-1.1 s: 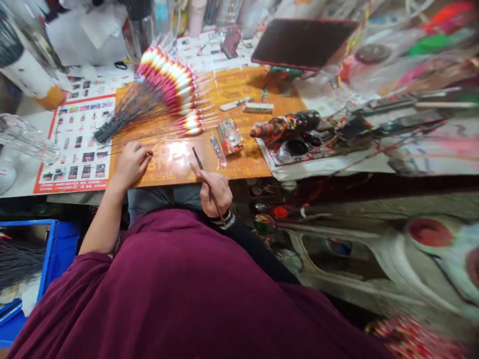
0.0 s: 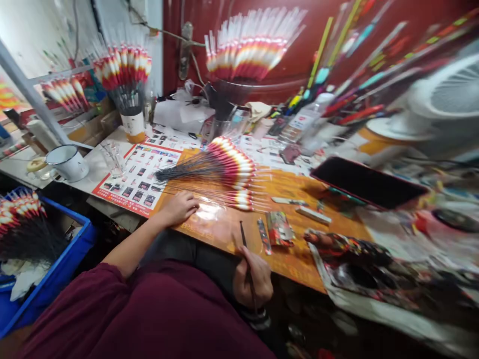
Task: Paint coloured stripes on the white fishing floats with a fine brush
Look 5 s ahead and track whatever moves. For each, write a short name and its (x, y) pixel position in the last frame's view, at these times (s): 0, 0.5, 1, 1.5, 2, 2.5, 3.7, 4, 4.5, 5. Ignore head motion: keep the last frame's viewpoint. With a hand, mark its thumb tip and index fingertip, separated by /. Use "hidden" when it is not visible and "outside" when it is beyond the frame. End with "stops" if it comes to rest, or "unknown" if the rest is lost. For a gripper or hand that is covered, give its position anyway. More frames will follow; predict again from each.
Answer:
fine black paintbrush: (249, 264) (249, 271) (245, 248) (251, 253) (255, 258) outside outside outside outside outside
small bunch of red-and-white fishing floats: (223, 198) (223, 198) (223, 198) (223, 198) (228, 187) (228, 188) (247, 199) stops
left hand: (196, 209)/(197, 209) (200, 212)/(200, 212) (198, 202)/(197, 203) (205, 200)/(203, 201) (213, 192)/(208, 186) (215, 184)/(205, 185) (233, 200)/(228, 196) (234, 200)/(229, 197) (229, 201)/(226, 199) (229, 199)/(225, 198)
right hand: (240, 258)/(241, 249) (241, 264)/(242, 256) (241, 257)/(241, 242) (245, 258)/(249, 243) (249, 261)/(250, 243) (429, 342)/(402, 309) outside/(468, 330) outside outside outside/(476, 335)

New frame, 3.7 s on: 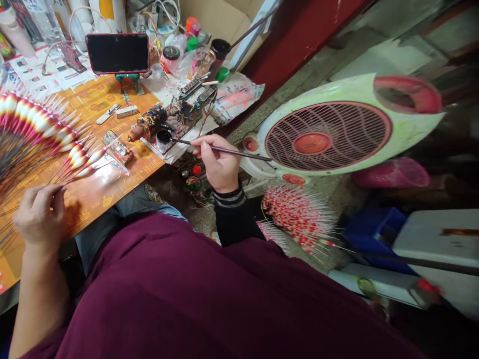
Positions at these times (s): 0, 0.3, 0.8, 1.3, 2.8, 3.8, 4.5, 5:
fine black paintbrush: (223, 150) (223, 143) (222, 143) (220, 149) (134, 200) (123, 210) stops
small bunch of red-and-white fishing floats: (73, 175) (74, 174) (73, 174) (71, 174) (75, 179) (76, 184) (76, 184) (64, 181)
left hand: (65, 188)/(61, 187) (65, 188)/(62, 187) (65, 190)/(65, 189) (60, 192)/(60, 191) (77, 189)/(79, 190) (82, 191)/(84, 192) (82, 190)/(84, 191) (54, 191)/(50, 195)
right hand: (202, 142)/(191, 145) (207, 135)/(193, 138) (212, 133)/(197, 136) (203, 142)/(194, 143) (135, 207)/(122, 200) (123, 214)/(109, 207) (123, 215)/(107, 209) (121, 219)/(110, 211)

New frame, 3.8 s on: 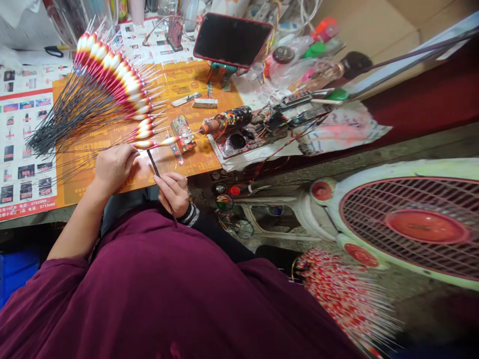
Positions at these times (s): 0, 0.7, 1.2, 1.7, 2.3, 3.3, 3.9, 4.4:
fine black paintbrush: (162, 186) (162, 187) (163, 187) (157, 179) (167, 198) (165, 186) (166, 188) (162, 186)
small bunch of red-and-white fishing floats: (135, 145) (134, 144) (126, 138) (119, 132) (127, 151) (128, 141) (134, 143) (135, 144)
left hand: (136, 153)/(135, 155) (136, 152)/(136, 155) (115, 143)/(110, 145) (105, 144)/(104, 150) (112, 159)/(112, 158) (122, 151)/(118, 154) (133, 152)/(131, 154) (133, 154)/(133, 156)
right hand: (160, 191)/(151, 178) (159, 191)/(150, 179) (157, 194)/(150, 182) (159, 187)/(148, 181) (166, 198)/(158, 192) (164, 191)/(155, 181) stops

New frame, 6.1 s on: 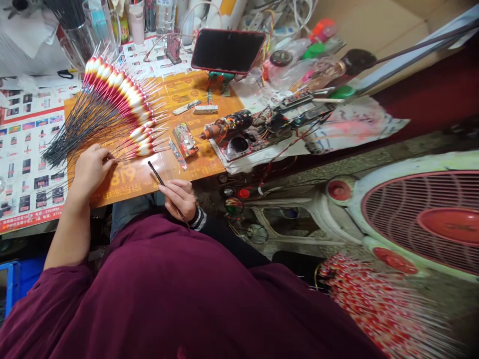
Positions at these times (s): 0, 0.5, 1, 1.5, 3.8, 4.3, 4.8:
fine black paintbrush: (168, 194) (168, 193) (169, 193) (168, 191) (165, 185) (168, 194) (170, 193)
small bunch of red-and-white fishing floats: (126, 153) (134, 153) (139, 151) (141, 153) (134, 146) (139, 147) (146, 149)
left hand: (115, 160)/(112, 163) (130, 161)/(127, 162) (135, 158)/(133, 161) (137, 161)/(137, 164) (123, 155)/(120, 158) (131, 156)/(129, 160) (138, 159)/(137, 162)

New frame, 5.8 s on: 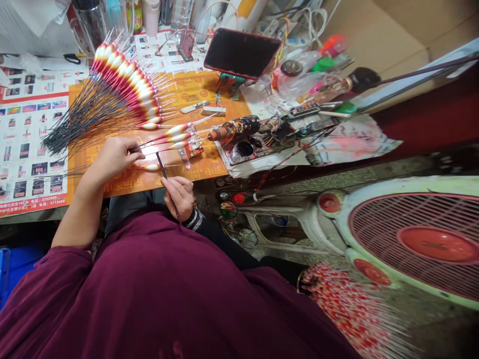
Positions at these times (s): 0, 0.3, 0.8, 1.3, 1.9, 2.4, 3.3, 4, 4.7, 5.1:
fine black paintbrush: (168, 188) (168, 188) (170, 192) (178, 195) (175, 192) (173, 191) (169, 189) (167, 189) (173, 198) (175, 202)
small bunch of red-and-white fishing floats: (151, 145) (151, 145) (149, 143) (138, 159) (148, 138) (153, 142) (153, 145) (152, 146) (24, 46) outside
left hand: (141, 156)/(137, 160) (141, 156)/(139, 160) (137, 153)/(135, 159) (121, 171)/(118, 172) (137, 150)/(134, 153) (142, 153)/(141, 156) (141, 157)/(137, 160) (141, 157)/(138, 159) (48, 114)/(83, 116) (10, 109)/(53, 108)
right hand: (166, 193)/(162, 179) (165, 194)/(159, 180) (170, 198)/(162, 186) (177, 197)/(165, 193) (175, 194)/(164, 186) (171, 198)/(165, 184) (167, 193)/(161, 179) (166, 193)/(158, 180) (170, 198)/(163, 189) (170, 199)/(163, 192)

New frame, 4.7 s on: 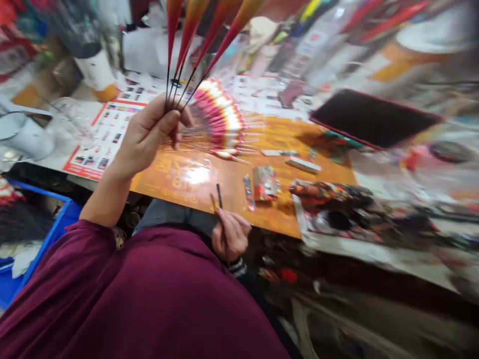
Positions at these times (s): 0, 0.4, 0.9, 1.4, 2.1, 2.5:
small bunch of red-and-white fishing floats: (190, 58) (141, 31) hidden outside (5, 40) hidden
left hand: (172, 110)/(188, 118) (146, 98)/(166, 105) outside outside/(22, 85) (102, 107)/(99, 111) (192, 127)/(193, 113)
right hand: (218, 222)/(219, 209) (217, 222)/(216, 213) (216, 222)/(217, 213) (216, 221)/(217, 214) (220, 221)/(222, 209) (224, 220)/(229, 206)

